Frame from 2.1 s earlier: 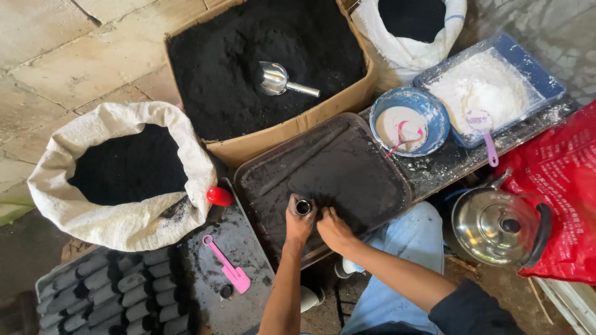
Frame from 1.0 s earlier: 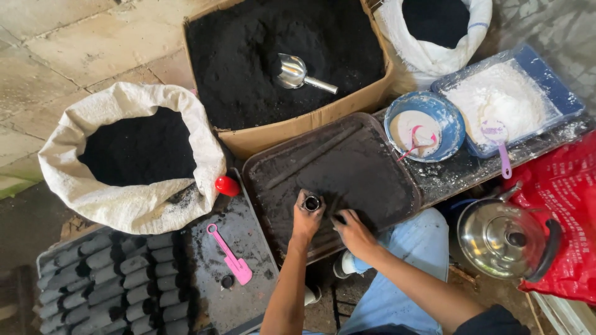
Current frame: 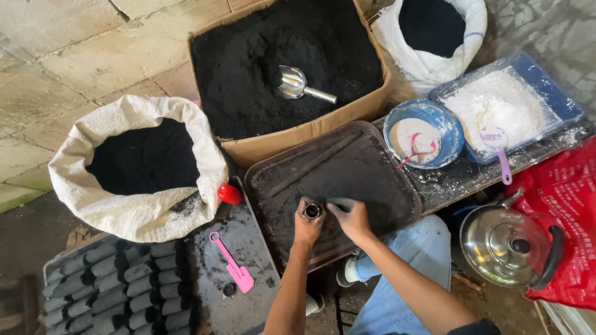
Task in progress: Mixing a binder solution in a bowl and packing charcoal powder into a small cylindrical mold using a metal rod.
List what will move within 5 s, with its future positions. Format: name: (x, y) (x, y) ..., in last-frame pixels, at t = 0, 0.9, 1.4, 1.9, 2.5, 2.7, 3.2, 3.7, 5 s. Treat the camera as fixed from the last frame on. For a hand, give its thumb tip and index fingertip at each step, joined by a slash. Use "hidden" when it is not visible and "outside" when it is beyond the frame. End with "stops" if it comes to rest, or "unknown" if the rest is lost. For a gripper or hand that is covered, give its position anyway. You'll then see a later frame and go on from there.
long dark metal rod: (314, 165) (314, 165) (317, 161) (349, 146) (291, 168) (280, 151) (284, 145) (281, 157) (300, 191)
left hand: (323, 209)/(315, 208) (320, 209)/(316, 210) (321, 207)/(316, 210) (325, 208)/(316, 207) (323, 209)/(316, 209) (323, 208)/(315, 207) (318, 202)/(314, 205) (322, 195)/(309, 210) (324, 211)/(316, 203)
right hand: (328, 206)/(329, 204) (293, 166)/(298, 149) (291, 185)/(291, 177) (375, 123)/(355, 143) (299, 161)/(303, 179) (300, 153)/(305, 181) (301, 159)/(317, 192) (294, 171)/(304, 204) (294, 182)/(311, 205)

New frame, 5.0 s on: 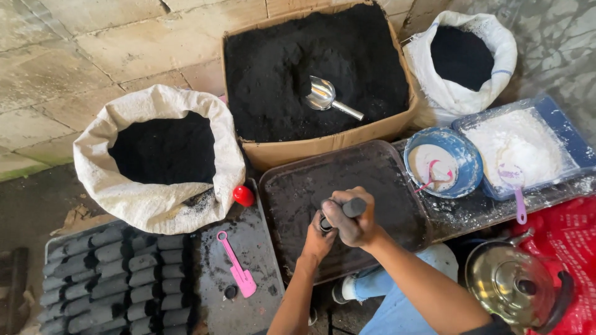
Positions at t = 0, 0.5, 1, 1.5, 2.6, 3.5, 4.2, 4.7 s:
long dark metal rod: (343, 213) (349, 212) (349, 226) (349, 229) (346, 207) (353, 209) (353, 204) (350, 210)
left hand: (337, 227)/(330, 218) (339, 223)/(334, 222) (336, 228)/(330, 220) (337, 227)/(328, 222) (339, 212)/(334, 211) (341, 227)/(338, 224) (348, 221)/(338, 219) (340, 233)/(331, 216)
right hand: (325, 199)/(339, 224) (325, 200)/(341, 229) (328, 208)/(344, 240) (329, 208)/(348, 242) (325, 195)/(340, 222) (331, 195)/(345, 224) stops

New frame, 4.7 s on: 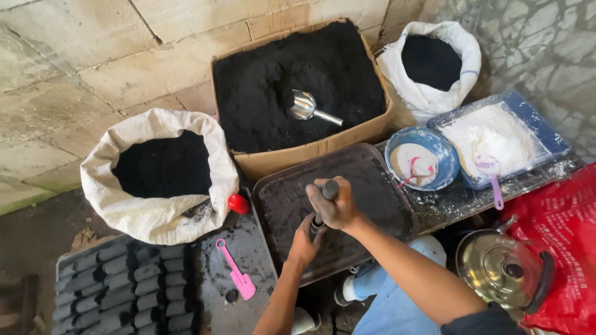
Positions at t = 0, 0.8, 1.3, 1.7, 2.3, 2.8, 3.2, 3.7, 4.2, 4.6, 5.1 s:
long dark metal rod: (325, 200) (317, 201) (317, 204) (321, 197) (326, 202) (322, 206) (313, 204) (314, 194) (322, 200) (325, 208) (317, 190)
left hand: (328, 229)/(320, 215) (325, 228)/(319, 218) (326, 218)/(325, 224) (329, 217)/(326, 224) (324, 222)/(318, 213) (324, 223)/(319, 215) (329, 214)/(324, 216) (324, 212)/(322, 222) (324, 221)/(317, 221) (326, 224)/(318, 221) (323, 238)/(316, 232)
right hand: (308, 186)/(323, 211) (296, 188)/(314, 212) (298, 199)/(307, 217) (302, 194)/(311, 210) (309, 188)/(325, 210) (303, 192)/(318, 218) (292, 199)/(310, 215) (294, 187)/(303, 206) (304, 189)/(317, 210) (309, 197)/(322, 220) (298, 180)/(316, 199)

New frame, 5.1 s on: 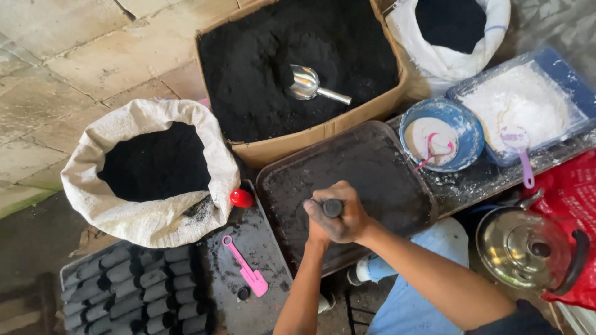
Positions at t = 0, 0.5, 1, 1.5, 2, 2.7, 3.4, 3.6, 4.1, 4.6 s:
small cylindrical metal mold: (326, 220) (325, 219) (324, 217) (324, 219) (325, 222) (335, 233) stops
long dark metal rod: (332, 208) (334, 209) (334, 201) (338, 220) (343, 218) (398, 290) (390, 291) stops
left hand: (335, 237)/(327, 231) (314, 240)/(307, 232) (309, 257)/(302, 246) (335, 220)/(328, 209) (334, 227)/(326, 213) (324, 230)/(340, 233) (333, 218)/(336, 220) (336, 218)/(339, 221) stops
right hand: (307, 199)/(331, 218) (310, 198)/(331, 221) (310, 189)/(330, 219) (312, 213)/(331, 242) (323, 215)/(335, 232) (432, 318)/(417, 287) (415, 326)/(413, 310) (413, 327)/(412, 309) (411, 329)/(411, 310) (409, 330)/(409, 311)

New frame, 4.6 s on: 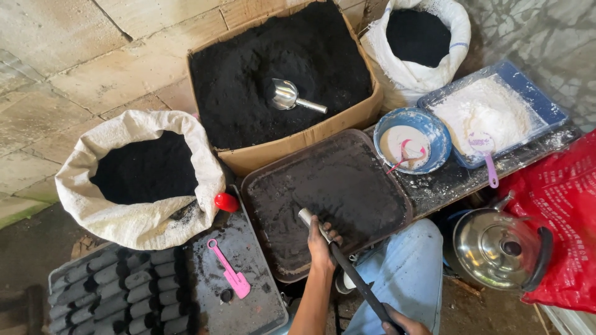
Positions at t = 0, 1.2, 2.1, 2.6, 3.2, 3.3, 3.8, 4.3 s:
small cylindrical metal mold: (314, 225) (315, 229) (316, 218) (315, 222) (315, 224) (334, 231) (292, 214) (278, 220)
long dark metal rod: (363, 287) (362, 289) (363, 280) (359, 285) (359, 286) (364, 278) (353, 280) (323, 203)
cylindrical charcoal briquette: hidden hidden hidden hidden hidden (318, 203) (347, 193) (347, 193)
left hand: (314, 218)/(318, 221) (315, 222)/(319, 226) (315, 207)/(320, 214) (316, 214)/(318, 218) (317, 216)/(319, 220) (338, 223)/(340, 228) (289, 205)/(299, 212) (290, 230)/(269, 222)
right hand: (383, 320)/(384, 304) (382, 322)/(383, 308) (381, 309)/(378, 298) (373, 314)/(376, 301) (372, 315)/(375, 302) (369, 295)/(370, 287) (369, 308)/(365, 298) (333, 229)/(340, 220)

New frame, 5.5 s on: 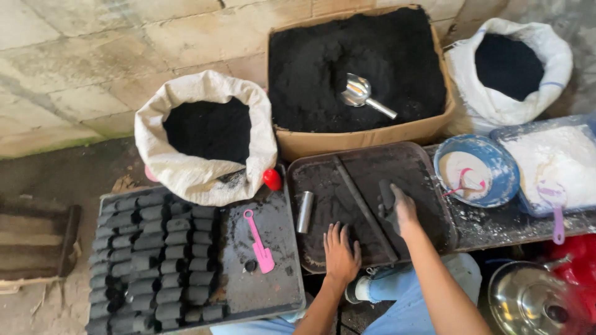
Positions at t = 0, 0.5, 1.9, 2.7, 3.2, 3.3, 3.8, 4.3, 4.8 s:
long dark metal rod: (365, 208) (365, 208) (365, 208) (365, 207) (376, 203) (375, 196) (374, 175) (382, 178) (382, 178)
cylindrical charcoal briquette: (386, 193) (349, 195) hidden (203, 307) (203, 307) (203, 307) hidden hidden hidden
left hand: (356, 242)/(346, 226) (355, 253)/(342, 231) (333, 253)/(325, 237) (345, 246)/(334, 227) (340, 235)/(334, 216) (340, 234)/(330, 214) (356, 221)/(342, 199) (356, 235)/(345, 211) (360, 231)/(357, 228)
right hand: (392, 185)/(385, 191) (344, 200)/(358, 191) (203, 313)/(205, 302) (375, 231)/(393, 218) (393, 230)/(399, 222) (399, 222)/(404, 210) (398, 188)/(405, 173) (364, 226)/(370, 204) (463, 186)/(468, 183)

